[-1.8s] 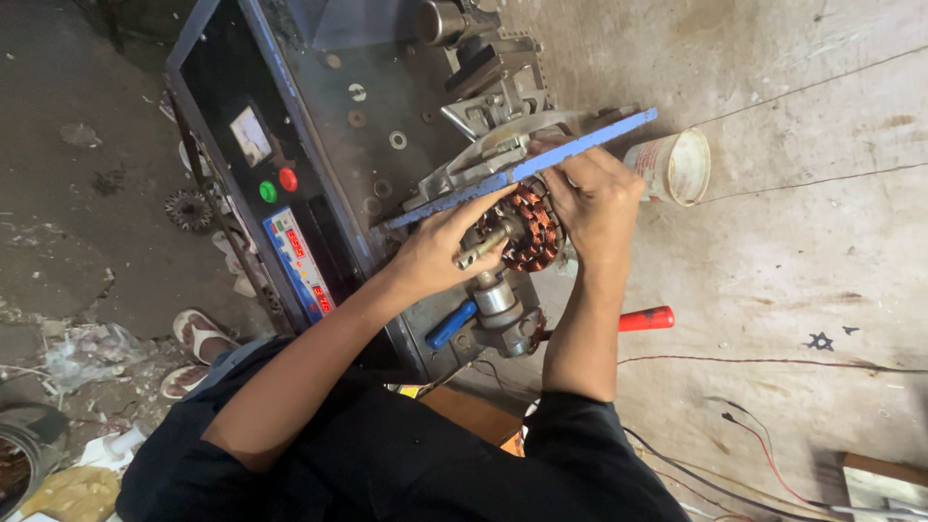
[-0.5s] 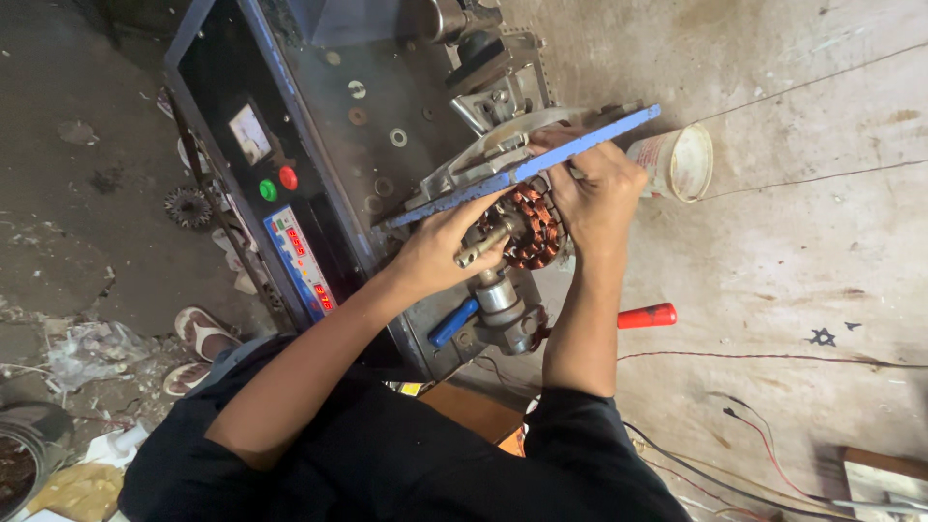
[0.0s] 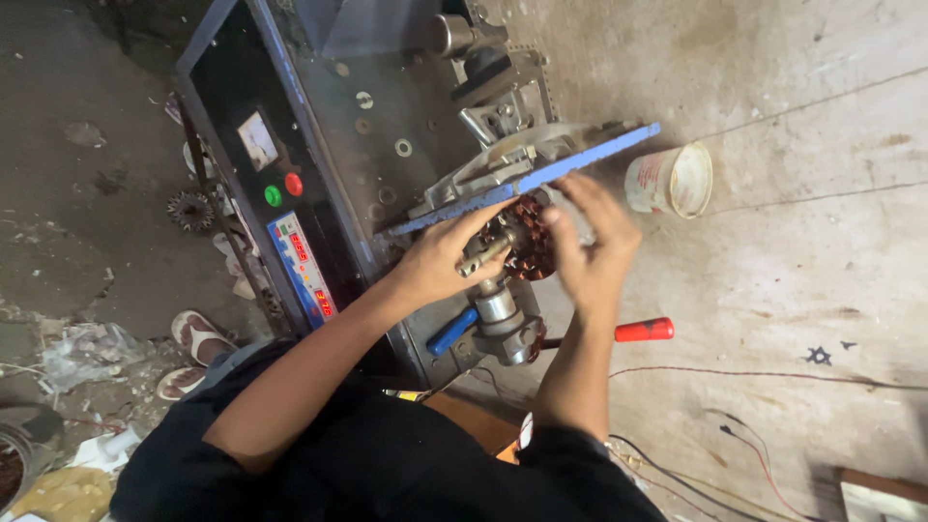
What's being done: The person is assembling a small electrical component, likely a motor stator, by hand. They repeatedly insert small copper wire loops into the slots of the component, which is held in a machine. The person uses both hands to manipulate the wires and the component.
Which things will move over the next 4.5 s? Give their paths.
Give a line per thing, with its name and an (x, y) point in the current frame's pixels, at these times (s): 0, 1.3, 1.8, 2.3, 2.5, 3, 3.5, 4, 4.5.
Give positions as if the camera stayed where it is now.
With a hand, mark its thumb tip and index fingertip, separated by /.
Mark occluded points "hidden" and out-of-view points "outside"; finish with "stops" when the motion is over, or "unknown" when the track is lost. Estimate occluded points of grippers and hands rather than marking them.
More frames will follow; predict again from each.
copper-wound motor stator with shaft: (525, 238) (560, 262) (557, 234) (547, 229) (545, 226) (548, 223) (547, 224) (552, 222) (557, 223)
left hand: (503, 261)/(508, 193) (565, 268)/(581, 204) (535, 211)/(555, 194) (519, 196)/(541, 190) (517, 193)/(535, 185) (523, 195)/(532, 179) (515, 191)/(524, 191) (513, 195)/(519, 183) (514, 196)/(527, 179)
right hand: (549, 203)/(563, 177) (586, 248)/(593, 235) (569, 204)/(574, 187) (567, 189)/(576, 170) (566, 184)/(574, 168) (569, 181)/(578, 166) (566, 180)/(580, 160) (569, 179)/(573, 167) (559, 171)/(568, 146)

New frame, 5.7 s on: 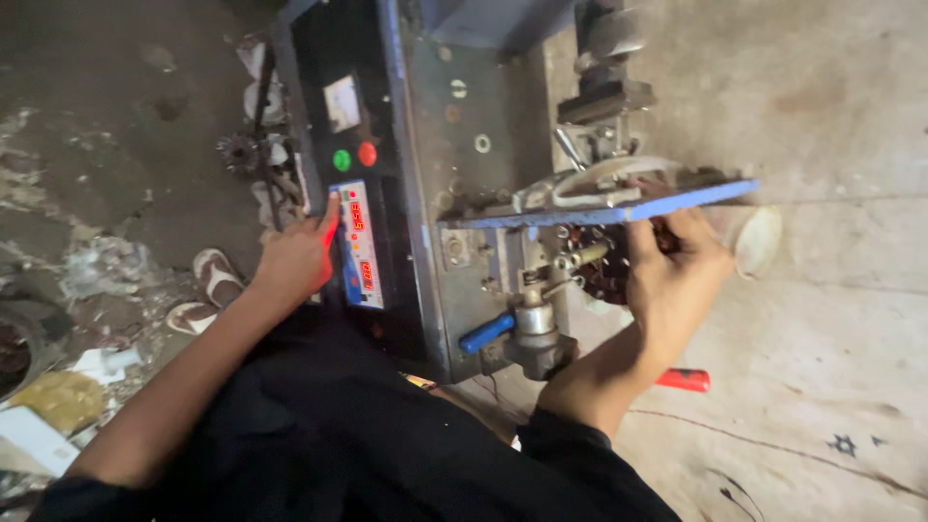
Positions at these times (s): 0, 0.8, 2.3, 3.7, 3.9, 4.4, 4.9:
left hand: (321, 249)/(332, 197) (524, 252)/(540, 230) (549, 224)/(589, 195) (539, 219)/(586, 186) (561, 216)/(584, 194) (532, 215)/(572, 186) (538, 213)/(571, 192)

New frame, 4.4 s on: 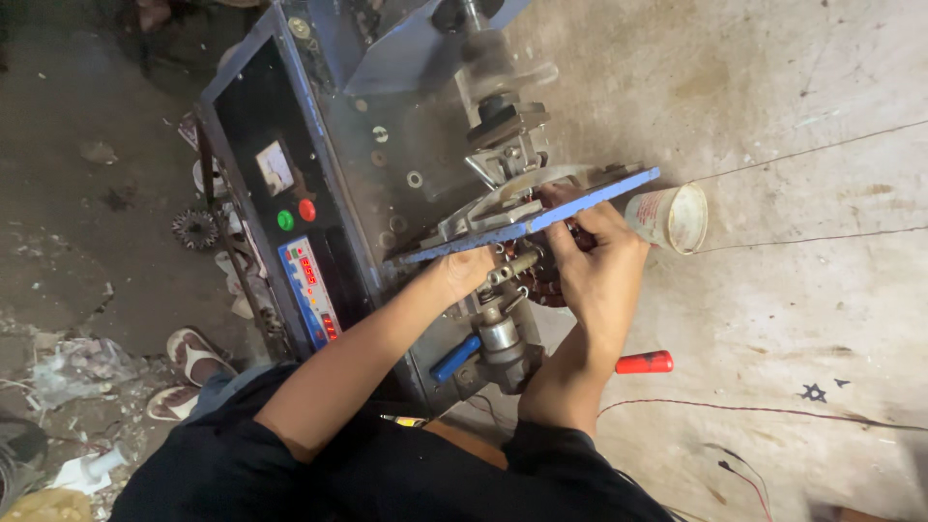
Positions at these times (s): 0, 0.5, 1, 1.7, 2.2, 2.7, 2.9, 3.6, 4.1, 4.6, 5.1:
left hand: (475, 237)/(510, 201) (480, 234)/(510, 207) (480, 233)/(513, 204) (491, 228)/(508, 210) (488, 228)/(506, 212) (490, 226)/(507, 210) (477, 234)/(506, 204) (469, 241)/(512, 204) (473, 238)/(508, 205) (479, 236)/(507, 208) (486, 229)/(507, 211)

